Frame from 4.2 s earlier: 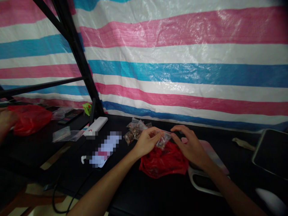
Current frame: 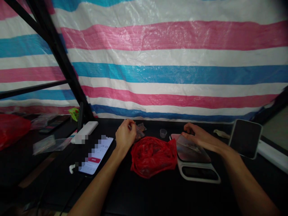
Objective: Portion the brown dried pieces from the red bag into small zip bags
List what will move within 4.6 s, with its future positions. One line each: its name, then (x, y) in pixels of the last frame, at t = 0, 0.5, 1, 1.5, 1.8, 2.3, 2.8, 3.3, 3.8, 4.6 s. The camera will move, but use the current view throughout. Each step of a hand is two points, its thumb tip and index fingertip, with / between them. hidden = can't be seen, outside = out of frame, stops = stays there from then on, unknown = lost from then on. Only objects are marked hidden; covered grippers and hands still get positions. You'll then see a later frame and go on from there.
red plastic bag: (154, 157) (154, 157) (154, 157) (154, 157) (154, 157) (150, 157) (151, 158) (152, 161) (153, 163) (154, 160)
small clear zip bag: (187, 142) (177, 126) (154, 140) (152, 135) (154, 140) (157, 145) (153, 144) (154, 143) (154, 144) (174, 123)
left hand: (133, 125)/(135, 124) (149, 128)/(151, 127) (157, 137)/(156, 137) (151, 135)/(150, 135) (148, 140)/(148, 138) (139, 148)/(151, 139) (142, 147)/(152, 135) (156, 150)/(157, 142) (157, 156)/(155, 147) (150, 149)/(151, 137)
right hand: (182, 134)/(185, 134) (175, 127)/(177, 124) (159, 141)/(155, 135) (160, 140)/(157, 132) (160, 140)/(155, 132) (165, 142)/(153, 133) (164, 143)/(151, 132) (161, 142)/(153, 134) (160, 141)/(157, 141) (180, 122)/(179, 120)

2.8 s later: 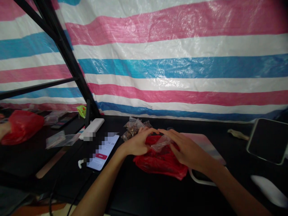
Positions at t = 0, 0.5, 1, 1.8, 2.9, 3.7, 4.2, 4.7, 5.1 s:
red plastic bag: (159, 159) (161, 163) (162, 165) (162, 161) (158, 163) (160, 165) stops
small clear zip bag: (161, 143) (161, 143) (162, 144) (184, 122) (177, 123) stops
small clear zip bag: hidden hidden hidden hidden hidden (148, 130) (158, 135) (162, 137) (160, 140)
left hand: (149, 146)/(159, 134) (164, 150)/(164, 142) (165, 156)/(162, 146) (157, 148)/(158, 136) (146, 159)/(158, 151) (150, 132)/(150, 130) (157, 131)/(159, 129) (162, 136)/(158, 141) (162, 137)/(162, 142)
right hand: (173, 143)/(158, 130) (169, 141)/(160, 133) (168, 140)/(165, 140) (190, 121)/(189, 119) (179, 160)/(161, 147) (171, 141)/(163, 139) (165, 138)/(163, 139) (165, 139)/(165, 142) (164, 139)/(163, 141)

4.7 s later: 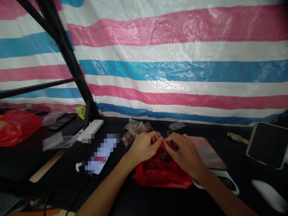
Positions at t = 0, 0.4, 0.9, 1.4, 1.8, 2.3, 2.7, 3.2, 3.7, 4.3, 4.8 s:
small clear zip bag: (162, 140) (162, 143) (165, 144) (173, 146) (172, 145) (169, 152) (168, 152) (158, 128) (162, 133) stops
small clear zip bag: hidden hidden hidden hidden hidden hidden hidden hidden (140, 128) (161, 136) (161, 144)
left hand: (162, 138)/(158, 144) (162, 139)/(162, 145) (158, 146)/(154, 148) (160, 155)/(156, 155) (163, 159)/(162, 144) (170, 169)/(169, 145) (170, 167)/(171, 147) (158, 132)/(154, 125) (142, 131)/(139, 128) (158, 137)/(160, 128) (163, 141)/(161, 145)
right hand: (165, 142)/(166, 145) (164, 142)/(164, 143) (168, 143)/(169, 146) (168, 137)/(167, 128) (167, 141)/(164, 134) (172, 148)/(165, 143) (173, 148)/(165, 144) (180, 140)/(174, 133) (177, 140)/(169, 136) (168, 138)/(167, 140) (163, 143)/(163, 145)

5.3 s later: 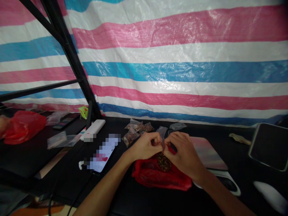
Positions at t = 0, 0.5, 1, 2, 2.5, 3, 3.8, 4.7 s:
small clear zip bag: (163, 144) (169, 138) (164, 142) (166, 137) (164, 139) (177, 122) (163, 124) (163, 124)
small clear zip bag: (147, 127) (147, 127) (147, 127) (147, 127) (147, 127) (147, 127) (150, 123) (164, 129)
left hand: (161, 146)/(158, 147) (162, 152)/(160, 152) (170, 163)/(165, 141) (169, 151)/(165, 143) (168, 154)/(165, 144) (145, 126)/(144, 124) (147, 122)/(147, 126) (167, 143)/(165, 139)
right hand: (166, 145)/(167, 148) (171, 135)/(169, 126) (168, 141)/(168, 133) (177, 137)/(179, 137) (175, 139)/(171, 134) (186, 123)/(191, 125) (173, 136)/(170, 132) (167, 141)/(164, 139)

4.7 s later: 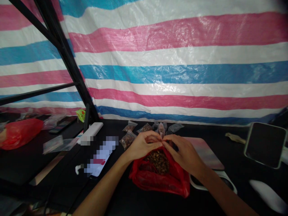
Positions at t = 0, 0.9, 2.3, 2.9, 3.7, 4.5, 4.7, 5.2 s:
small clear zip bag: (161, 131) (158, 140) (161, 146) (161, 147) (176, 123) (175, 128) stops
small clear zip bag: (145, 128) (145, 128) (145, 128) (145, 128) (145, 128) (142, 133) (144, 131) (160, 146)
left hand: (164, 145)/(162, 140) (156, 147)/(154, 146) (164, 164)/(165, 147) (163, 160)/(165, 152) (147, 138)/(147, 131) (144, 138)/(144, 139) (147, 131)/(146, 135) (164, 149)/(161, 150)
right hand: (164, 143)/(161, 141) (168, 139)/(164, 133) (164, 145)/(163, 133) (165, 143)/(163, 136) (184, 124)/(189, 126) (170, 136)/(166, 131) (167, 139)/(163, 137) (162, 144)/(161, 148)

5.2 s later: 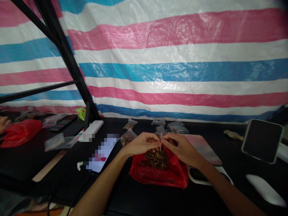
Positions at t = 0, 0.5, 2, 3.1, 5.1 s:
red plastic bag: (159, 168) (159, 168) (159, 168) (159, 168) (161, 156)
left hand: (164, 145)/(162, 147) (165, 149)/(160, 148) (165, 165)/(166, 140) (163, 146)/(162, 137) (134, 132)/(131, 126)
right hand: (163, 141)/(161, 145) (163, 146)/(163, 150) (163, 142)/(164, 128) (169, 132)/(170, 131) (174, 142)/(167, 134)

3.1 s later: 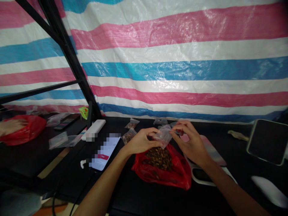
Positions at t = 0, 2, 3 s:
red plastic bag: (162, 166) (164, 155) (163, 155)
small clear zip bag: (129, 136) hidden (155, 119)
left hand: (166, 145)/(164, 137) (136, 131)/(132, 125) (148, 122)/(153, 117)
right hand: (172, 132)/(172, 131) (178, 141)/(170, 133) (165, 118)/(165, 117)

